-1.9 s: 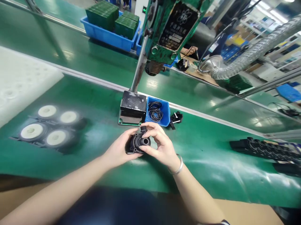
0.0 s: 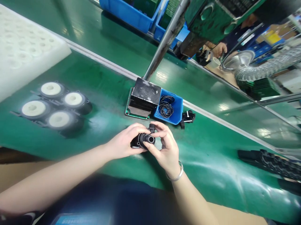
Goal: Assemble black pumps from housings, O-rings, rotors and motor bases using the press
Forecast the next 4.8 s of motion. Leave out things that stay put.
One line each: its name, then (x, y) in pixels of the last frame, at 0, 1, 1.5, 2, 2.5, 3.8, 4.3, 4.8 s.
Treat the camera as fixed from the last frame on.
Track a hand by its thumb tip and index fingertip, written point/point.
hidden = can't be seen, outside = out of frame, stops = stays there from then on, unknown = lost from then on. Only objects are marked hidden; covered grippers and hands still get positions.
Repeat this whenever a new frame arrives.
black motor base with white rotor: (137, 142) (137, 143) (138, 142) (153, 108) (160, 83) (159, 81) (159, 81) (161, 78)
black pump housing with white shaft: (148, 138) (148, 139) (148, 138) (160, 96) (167, 72) (165, 73) (166, 72) (168, 68)
left hand: (147, 149)/(150, 134) (145, 148)/(150, 134) (144, 147)/(149, 134) (158, 129)/(158, 95) (169, 92)/(166, 66) (165, 91)/(164, 64) (164, 92)/(164, 65) (167, 91)/(165, 64)
right hand: (145, 143)/(151, 137) (144, 143)/(151, 138) (144, 143)/(151, 138) (266, 120)/(255, 111) unknown

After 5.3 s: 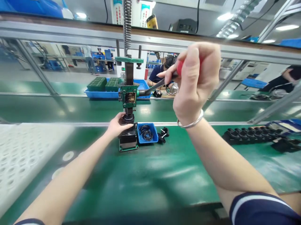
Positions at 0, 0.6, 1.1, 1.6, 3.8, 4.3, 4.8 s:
black motor base with white rotor: (127, 122) (128, 122) (129, 123) (128, 122) hidden (146, 168) (144, 167)
black pump housing with white shaft: (128, 117) (129, 118) (129, 118) (129, 117) hidden (152, 162) (151, 162)
press lever with red knob: (162, 83) (162, 93) (167, 83) (162, 96) hidden hidden hidden
right hand: (193, 69)/(180, 71) (197, 77)/(185, 75) (185, 77)/(175, 78) (194, 86)/(181, 89) (175, 131)/(171, 129) (150, 165)/(153, 148) (150, 166)/(151, 148)

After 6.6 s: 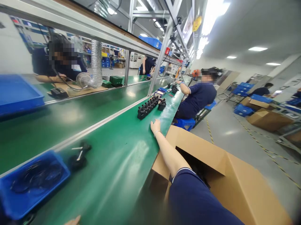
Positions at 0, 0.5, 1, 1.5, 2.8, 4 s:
black pump housing with white shaft: (78, 161) (78, 161) (78, 161) hidden hidden (61, 199)
right hand: (151, 119)/(154, 117) (105, 154)/(101, 150) (75, 174)/(65, 171) (75, 170)/(66, 173) (78, 165)/(69, 165) (52, 190)/(51, 195)

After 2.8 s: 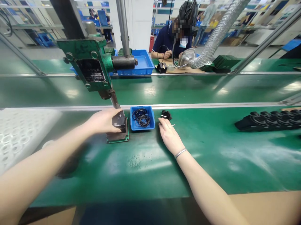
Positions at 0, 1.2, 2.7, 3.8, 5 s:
black motor base with white rotor: hidden (45, 172) (113, 162) (112, 164) (111, 165)
black pump housing with white shaft: hidden (153, 141) (114, 154) (115, 156) (118, 157)
left hand: (120, 129)/(123, 110) (58, 176)/(59, 141) (122, 170)/(117, 143) (121, 169)/(119, 146) (121, 170)/(118, 152)
right hand: (161, 128)/(155, 123) (156, 133)/(151, 134) (111, 162)/(112, 151) (115, 162)/(114, 152) (115, 162)/(118, 154)

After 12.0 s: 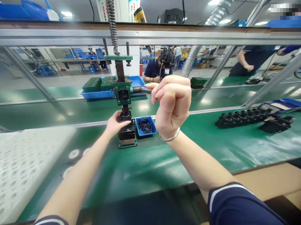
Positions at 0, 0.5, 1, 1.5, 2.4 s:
press lever with red knob: hidden (146, 84) (146, 89) (141, 89) (140, 67)
black motor base with white rotor: (124, 121) (125, 119) (125, 120) (125, 120) (122, 151)
black pump housing with white shaft: (125, 115) (125, 114) (126, 115) (126, 115) (127, 145)
left hand: (130, 122)/(125, 112) (130, 122)/(125, 112) (128, 124)/(125, 113) (128, 125)/(126, 114) (131, 159)/(126, 145)

